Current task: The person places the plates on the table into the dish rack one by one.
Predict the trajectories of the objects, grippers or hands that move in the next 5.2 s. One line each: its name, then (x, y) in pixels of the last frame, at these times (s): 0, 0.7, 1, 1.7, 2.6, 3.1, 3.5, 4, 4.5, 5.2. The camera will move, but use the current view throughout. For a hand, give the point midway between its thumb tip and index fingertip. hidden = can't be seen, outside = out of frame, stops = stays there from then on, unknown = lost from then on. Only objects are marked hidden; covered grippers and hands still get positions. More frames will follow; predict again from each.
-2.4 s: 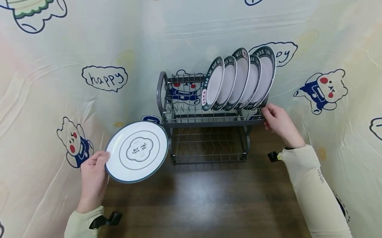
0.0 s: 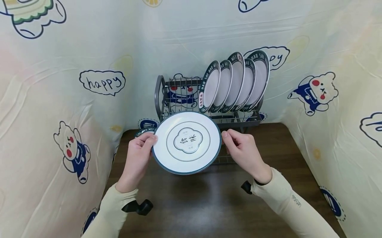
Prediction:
white plate with blue rim and cloud drawing: (187, 143) (193, 144) (196, 144) (207, 133) (211, 88) (208, 79) (204, 82) (200, 84) (198, 85) (197, 86)
left hand: (151, 137) (158, 138) (162, 140) (149, 119) (154, 110) stops
right hand: (217, 140) (218, 143) (221, 142) (231, 130) (233, 83) (222, 70) (214, 71) (202, 73) (197, 77) (194, 75)

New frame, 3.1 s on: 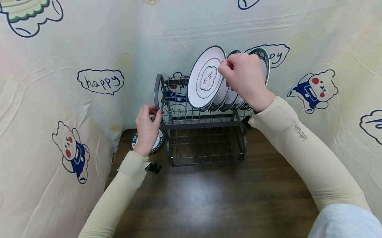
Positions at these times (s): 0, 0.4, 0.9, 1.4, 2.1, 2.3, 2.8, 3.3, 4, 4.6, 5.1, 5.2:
white plate with blue rim and cloud drawing: (207, 78) (204, 80) (199, 83) stops
right hand: (222, 69) (214, 69) (201, 72) (196, 75) (194, 74) (193, 75) (192, 79) (197, 78) (218, 92) (244, 105) (262, 107) (262, 108)

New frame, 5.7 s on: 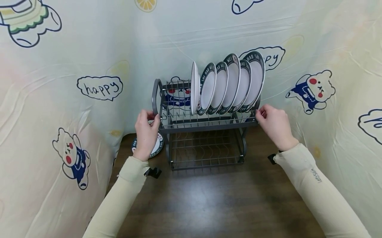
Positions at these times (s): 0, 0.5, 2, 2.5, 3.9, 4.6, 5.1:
white plate with green lettered rim: (147, 145) (147, 145) (147, 145) (147, 145) (147, 144) (145, 147) (143, 152)
left hand: (151, 115) (150, 115) (127, 155) (128, 160) (134, 158) (133, 160) (128, 164)

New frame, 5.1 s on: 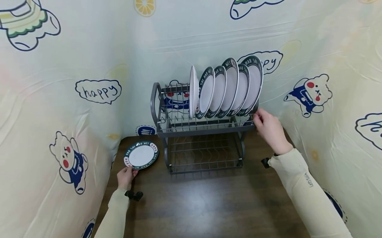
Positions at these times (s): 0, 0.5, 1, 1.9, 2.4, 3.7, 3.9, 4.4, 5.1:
white plate with green lettered rim: (141, 155) (141, 157) (137, 158) (131, 157) (127, 158) (129, 156) (135, 156) (149, 157) (171, 158)
left hand: (127, 168) (122, 170) (117, 170) (105, 167) (99, 164) (97, 156) (101, 156) (115, 153) (138, 152)
right hand: (250, 118) (249, 118) (250, 118) (250, 118) (250, 118) (250, 119) (250, 118) (254, 118) (240, 130)

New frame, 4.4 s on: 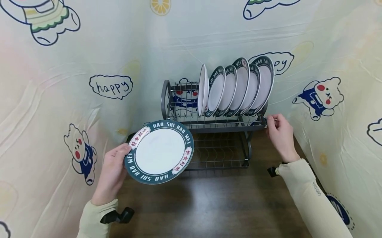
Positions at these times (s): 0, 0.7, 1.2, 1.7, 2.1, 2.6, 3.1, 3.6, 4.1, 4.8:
white plate with green lettered rim: (159, 151) (181, 153) (193, 154) (198, 156) (199, 157) (200, 154) (203, 150) (202, 124) (197, 91) (195, 84)
left hand: (127, 146) (148, 146) (161, 146) (165, 147) (167, 147) (166, 143) (152, 120) (157, 110) stops
right hand: (262, 119) (249, 129) (229, 144) (224, 151) (223, 152) (224, 151) (227, 145) (226, 118) (217, 84) (197, 74)

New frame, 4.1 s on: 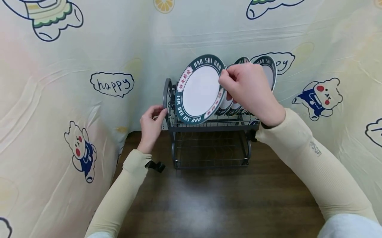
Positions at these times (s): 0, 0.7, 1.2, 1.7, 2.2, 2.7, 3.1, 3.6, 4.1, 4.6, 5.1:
right hand: (221, 82) (201, 73) (189, 82) (191, 82) (193, 82) (197, 78) (197, 78) (198, 75) (214, 97) (223, 115) (230, 125)

